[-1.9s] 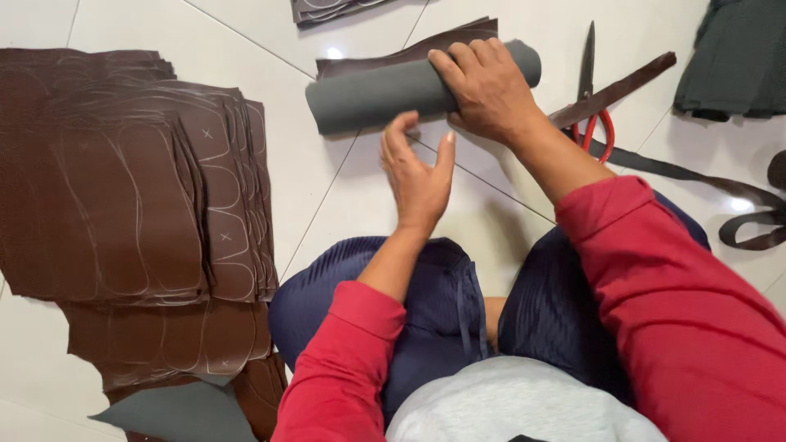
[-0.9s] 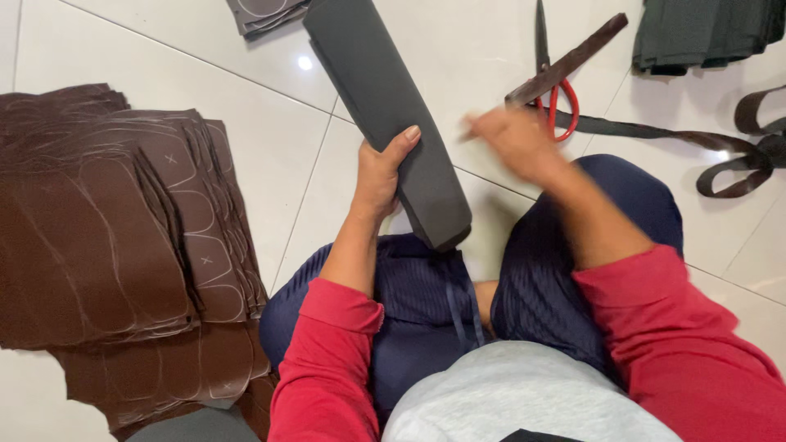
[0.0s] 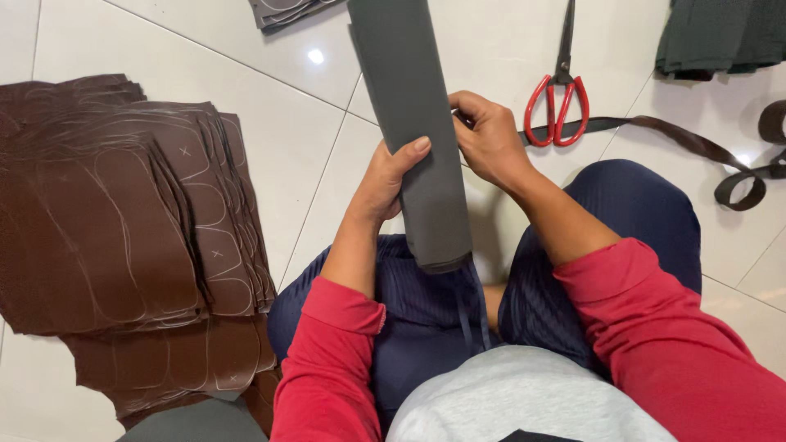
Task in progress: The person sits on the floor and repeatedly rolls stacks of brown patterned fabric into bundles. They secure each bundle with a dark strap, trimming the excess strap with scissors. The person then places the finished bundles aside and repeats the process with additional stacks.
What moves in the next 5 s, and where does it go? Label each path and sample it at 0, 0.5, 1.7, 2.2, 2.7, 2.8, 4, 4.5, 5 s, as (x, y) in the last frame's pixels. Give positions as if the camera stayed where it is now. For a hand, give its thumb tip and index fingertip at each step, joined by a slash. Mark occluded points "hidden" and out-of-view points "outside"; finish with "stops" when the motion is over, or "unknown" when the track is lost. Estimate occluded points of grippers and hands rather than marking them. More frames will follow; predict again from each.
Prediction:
rolled gray-backed fabric bundle: (414, 129) (433, 142) (423, 137) (391, 117) (328, 99) (325, 98) (308, 104) (309, 104) (318, 106)
red-handled scissors: (561, 81) (561, 81) (561, 81) (557, 74) (593, 37) (572, 59) (422, 143) (434, 136) (464, 108)
long dark brown strap: (639, 122) (637, 121) (631, 162) (566, 161) (550, 165) (540, 166) (546, 163) (551, 160) (583, 155)
left hand: (424, 141)/(433, 129) (439, 159)/(453, 142) (416, 149)/(409, 109) (391, 135)/(365, 92) (362, 115)/(289, 89) (358, 113)/(283, 89) (336, 138)/(267, 100) (337, 138)/(269, 101) (350, 123)/(276, 102)
right hand: (444, 118)/(438, 115) (442, 141)/(434, 141) (452, 134)/(444, 113) (543, 83)/(565, 106) (574, 50)/(565, 61) (566, 76)/(546, 86) (452, 146)/(419, 181) (456, 134)/(440, 175) (456, 127)/(487, 132)

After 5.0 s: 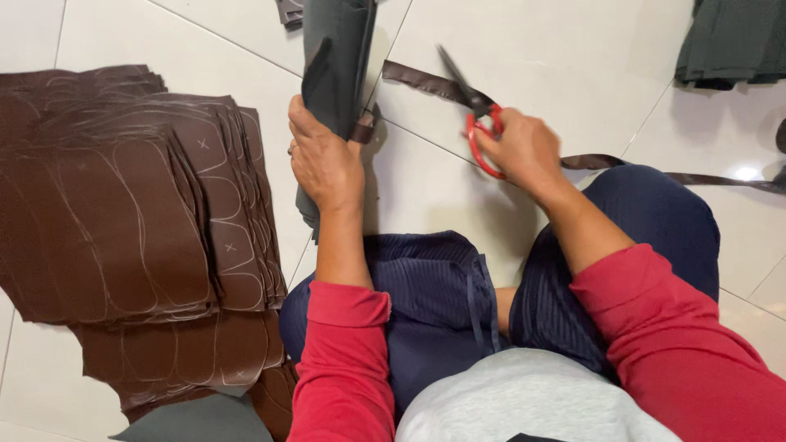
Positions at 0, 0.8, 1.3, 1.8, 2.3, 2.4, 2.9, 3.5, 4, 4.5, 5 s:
rolled gray-backed fabric bundle: (334, 104) (406, 129) (406, 127) (404, 121) (407, 120) (407, 120) (413, 121) (414, 120) (412, 122) (415, 120) (420, 125)
red-handled scissors: (479, 110) (522, 92) stops
short dark strap piece: (344, 123) (403, 110) (390, 118) (384, 111) (413, 124) (414, 123) (422, 128) (428, 148) (416, 140) (416, 123) (423, 128)
left hand: (365, 122)/(294, 99) (420, 157)/(383, 103) (424, 144)/(378, 109) (415, 144)/(375, 105) (422, 148)/(394, 114) (423, 150)/(394, 114) (425, 153)/(401, 115) (426, 151)/(402, 115) (425, 146)/(400, 115) (423, 142)/(390, 105) (425, 144)/(401, 105)
right hand: (469, 130)/(500, 136) (421, 162)/(431, 141) (423, 154)/(402, 113) (421, 149)/(396, 104) (429, 143)/(421, 94) (430, 142)/(420, 98) (444, 141)/(447, 108) (461, 192)/(434, 185) (420, 128)/(405, 125) (417, 121)/(436, 119) (432, 143)/(433, 125)

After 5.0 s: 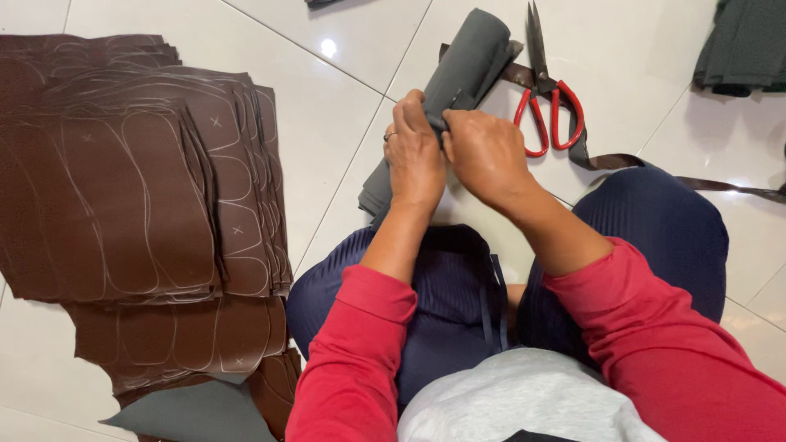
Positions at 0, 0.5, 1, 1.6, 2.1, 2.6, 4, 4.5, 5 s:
rolled gray-backed fabric bundle: (436, 117) (446, 115) (457, 118) (452, 126) (453, 127) (455, 127) (458, 131) (454, 137) (453, 135)
short dark strap piece: (438, 120) (444, 125) (451, 118) (450, 127) (445, 130) (456, 119) (457, 129) (456, 143) (457, 143)
left hand: (439, 137)/(418, 95) (453, 134)/(429, 97) (440, 116)/(433, 119) (419, 124)/(416, 122) (463, 127)/(450, 123) (450, 131)/(448, 120) (454, 138)/(450, 130) (459, 154)/(445, 137) (468, 161)/(445, 139)
right hand: (447, 136)/(449, 117) (465, 124)/(455, 132) (469, 124)/(466, 117) (483, 129)/(483, 125) (450, 137)/(443, 129) (465, 135)/(463, 118) (465, 142)/(457, 125) (474, 143)/(463, 149) (473, 138)/(460, 143)

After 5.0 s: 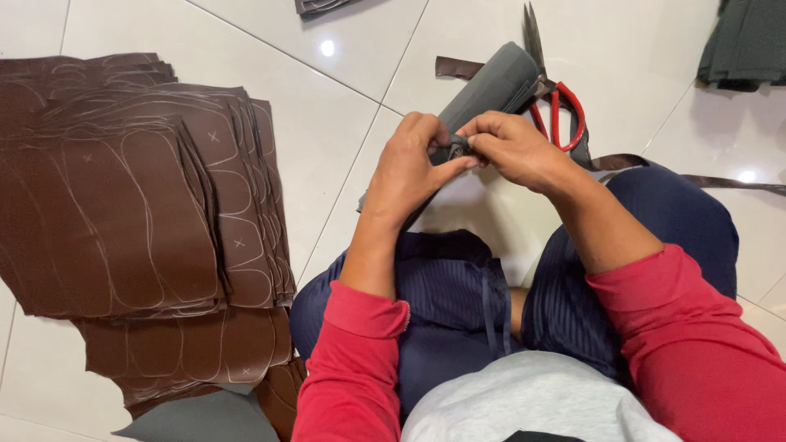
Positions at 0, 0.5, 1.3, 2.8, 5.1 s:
rolled gray-backed fabric bundle: (450, 139) (449, 137) (423, 85) hidden hidden
short dark strap piece: (454, 146) (449, 139) (419, 108) hidden hidden
stack of brown patterned fabric sheets: (323, 6) (323, 6) (323, 6) (323, 6) outside
left hand: (465, 165)/(441, 143) (435, 150)/(421, 149) (444, 127)/(406, 101) (426, 109)/(403, 82) (376, 87)/(412, 75)
right hand: (470, 141)/(458, 145) (479, 134)/(469, 130) (424, 209)/(461, 111) (508, 64)/(514, 21) outside

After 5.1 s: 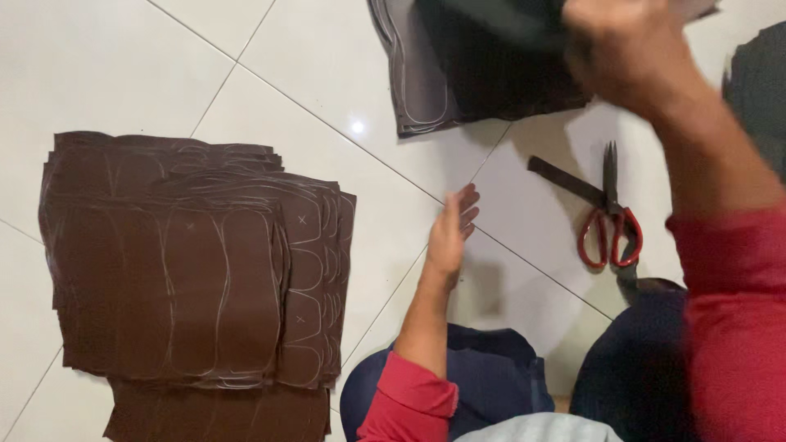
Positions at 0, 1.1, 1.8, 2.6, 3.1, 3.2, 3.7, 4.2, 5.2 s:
stack of brown patterned fabric sheets: (528, 43) (494, 210) (525, 212) (521, 214) (519, 212) stops
left hand: (443, 195)/(467, 184) (412, 199)/(404, 199) (485, 236)/(485, 222) (459, 214)/(450, 198) (471, 227)/(472, 218) (472, 233)/(472, 221) (453, 233)/(458, 221) (454, 235)/(461, 230) (470, 231)/(474, 229)
right hand: (563, 75)/(552, 72) (503, 239)/(524, 190) (479, 248)/(488, 213) (512, 230)/(516, 209) (471, 253)/(473, 232) (477, 245)/(474, 236) (525, 219)/(535, 196) (492, 230)/(498, 219) (501, 234)/(492, 226)

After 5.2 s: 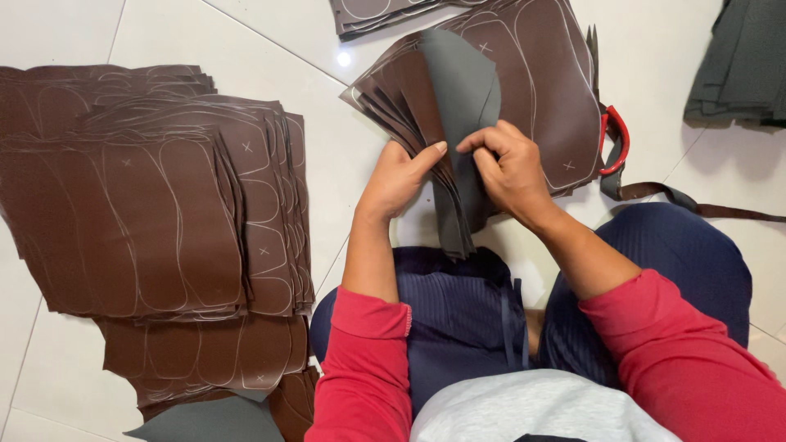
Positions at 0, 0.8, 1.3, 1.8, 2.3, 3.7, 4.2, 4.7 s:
stack of brown patterned fabric sheets: (484, 113) (484, 113) (484, 115) (483, 116) (484, 114) (498, 118) stops
left hand: (442, 147)/(448, 145) (450, 149)/(449, 148) (450, 152)/(442, 155) (433, 150)/(424, 152) (457, 167)/(444, 148) (467, 178)/(421, 94) (439, 146)/(420, 96) (437, 137)/(414, 101)
right hand: (475, 146)/(464, 138) (454, 159)/(455, 144) (462, 157)/(466, 155) (482, 140)/(497, 124) (465, 142)/(476, 138) (463, 142)/(463, 147) (471, 140)/(479, 122) (459, 163)/(473, 108)

